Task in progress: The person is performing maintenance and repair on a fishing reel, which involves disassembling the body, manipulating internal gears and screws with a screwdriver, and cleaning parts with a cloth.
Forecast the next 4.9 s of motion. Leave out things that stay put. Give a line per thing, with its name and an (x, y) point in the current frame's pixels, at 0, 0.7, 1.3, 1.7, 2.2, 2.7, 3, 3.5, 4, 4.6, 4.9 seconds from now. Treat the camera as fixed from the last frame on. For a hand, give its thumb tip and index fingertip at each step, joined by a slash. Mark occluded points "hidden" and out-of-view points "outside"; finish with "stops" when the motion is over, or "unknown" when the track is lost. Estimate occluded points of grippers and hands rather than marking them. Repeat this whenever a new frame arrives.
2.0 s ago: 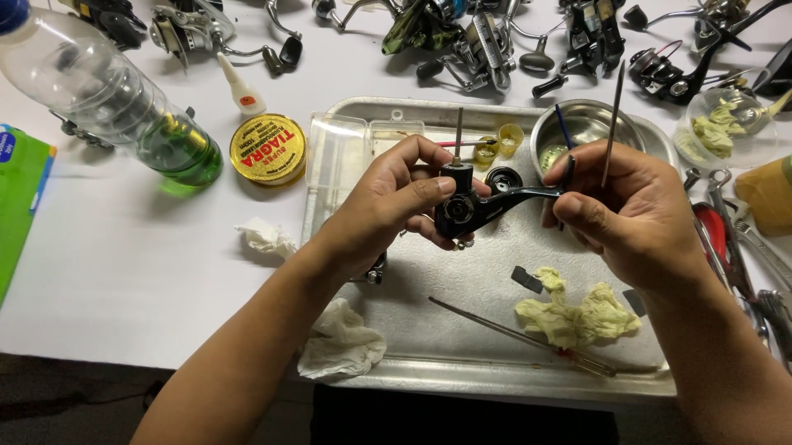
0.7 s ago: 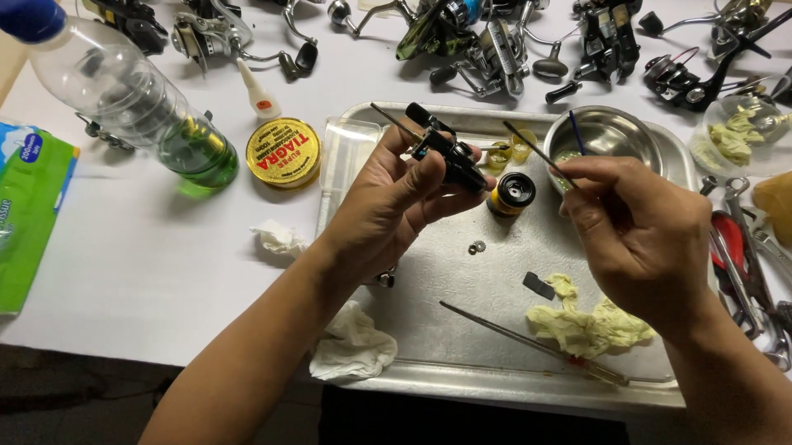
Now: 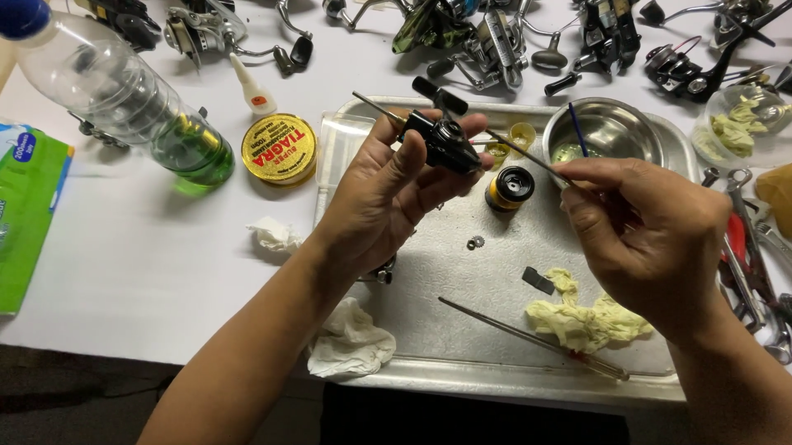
black fishing reel body: (443, 138) (456, 135) (450, 130) (443, 142) (441, 146) (445, 148) (445, 147) (443, 144) (442, 144) (458, 150) (496, 225)
red-handled screwdriver: (569, 182) (582, 171) (580, 171) (550, 193) (543, 196) (543, 198) (535, 202) (532, 206) (530, 208) (564, 176) (545, 209)
left hand: (414, 139)/(435, 121) (415, 137)/(455, 106) (408, 131)/(439, 108) (426, 154)/(418, 131) (455, 180)/(424, 138) (463, 186)/(425, 140) (461, 185)/(421, 139) (457, 183)/(418, 138) (453, 181)/(415, 136) (463, 184)/(445, 138) (497, 265)/(476, 212)
right hand: (569, 188)/(562, 168) (581, 170)/(575, 156) (575, 167)/(573, 156) (552, 194)/(542, 182) (547, 198)/(544, 185) (546, 200)/(541, 188) (539, 208)/(532, 195) (538, 217)/(526, 198) (533, 212)/(522, 198) (568, 188)/(559, 184) (503, 259)/(514, 188)

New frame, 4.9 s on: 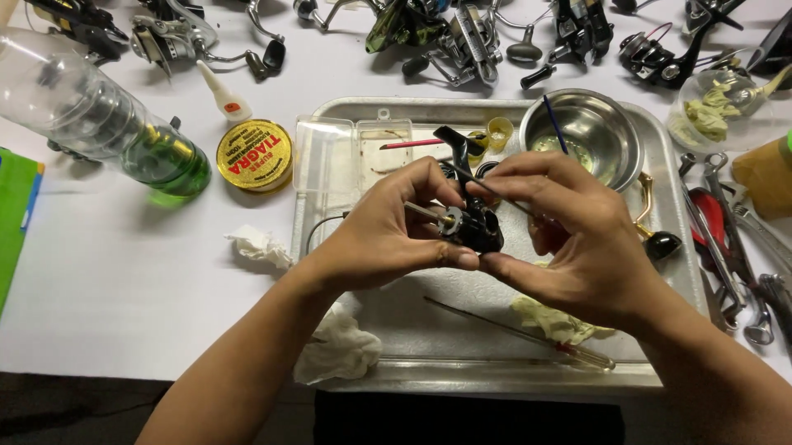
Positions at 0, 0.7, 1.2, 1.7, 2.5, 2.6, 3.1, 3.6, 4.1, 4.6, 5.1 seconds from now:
black fishing reel body: (470, 224) (470, 228) (473, 235) (472, 233) (473, 236) (473, 234) (472, 233) (474, 219) (465, 207) (385, 133) (426, 167)
black reel side cover: (489, 231) (485, 235) (487, 244) (488, 240) (490, 246) (490, 246) (495, 248) (524, 217) (536, 220) (520, 258) (515, 256)
red-handled screwdriver: (517, 205) (496, 217) (497, 219) (507, 214) (504, 211) (504, 212) (504, 209) (541, 174) (551, 180) (529, 228) (520, 240)
left hand: (472, 264)/(450, 211) (475, 269)/(448, 224) (472, 278)/(446, 229) (471, 274)/(467, 233) (477, 280)/(465, 237) (477, 276)/(473, 233) (472, 268)/(473, 223) (454, 227)/(460, 200) (438, 199)/(446, 182) (353, 126)/(343, 127) (410, 168)/(405, 145)
right hand: (480, 257)/(486, 186) (477, 260)/(481, 213) (486, 266)/(485, 222) (480, 270)/(481, 207) (498, 259)/(484, 227) (494, 258)/(484, 226) (500, 260)/(493, 228) (508, 251)/(523, 194) (525, 256)/(524, 198) (526, 285)/(516, 237) (520, 283)/(511, 234)

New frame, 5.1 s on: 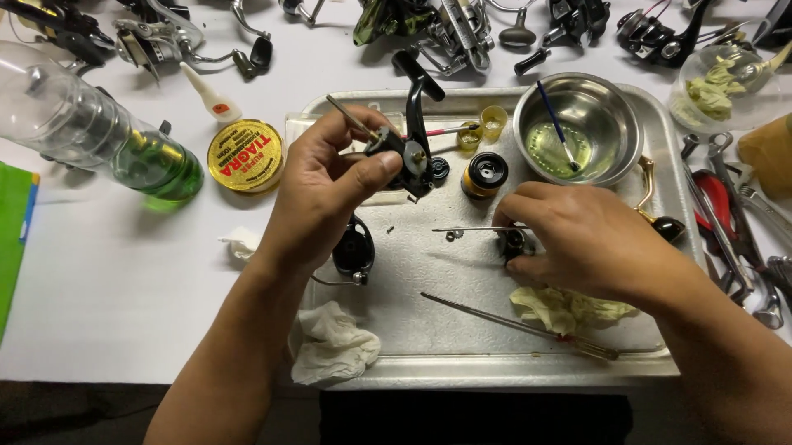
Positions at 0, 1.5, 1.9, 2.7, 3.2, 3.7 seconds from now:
black fishing reel body: (407, 158) (477, 291) (457, 286) stops
red-handled screwdriver: (517, 229) (577, 237) (569, 242) (588, 252) stops
large crumpled white tissue: (335, 344) (335, 344) (335, 344) (398, 360) (431, 338) (467, 314)
left hand: (396, 161)/(391, 136) (438, 280)/(440, 245) (448, 279)/(439, 206) (372, 354)/(397, 342) (477, 317)/(478, 259) (479, 303)/(486, 283)
right hand: (518, 272)/(508, 223) (585, 255)/(570, 229) (577, 256)/(570, 234) (607, 258)/(621, 232) (442, 394)/(438, 287) (555, 347)/(523, 305)

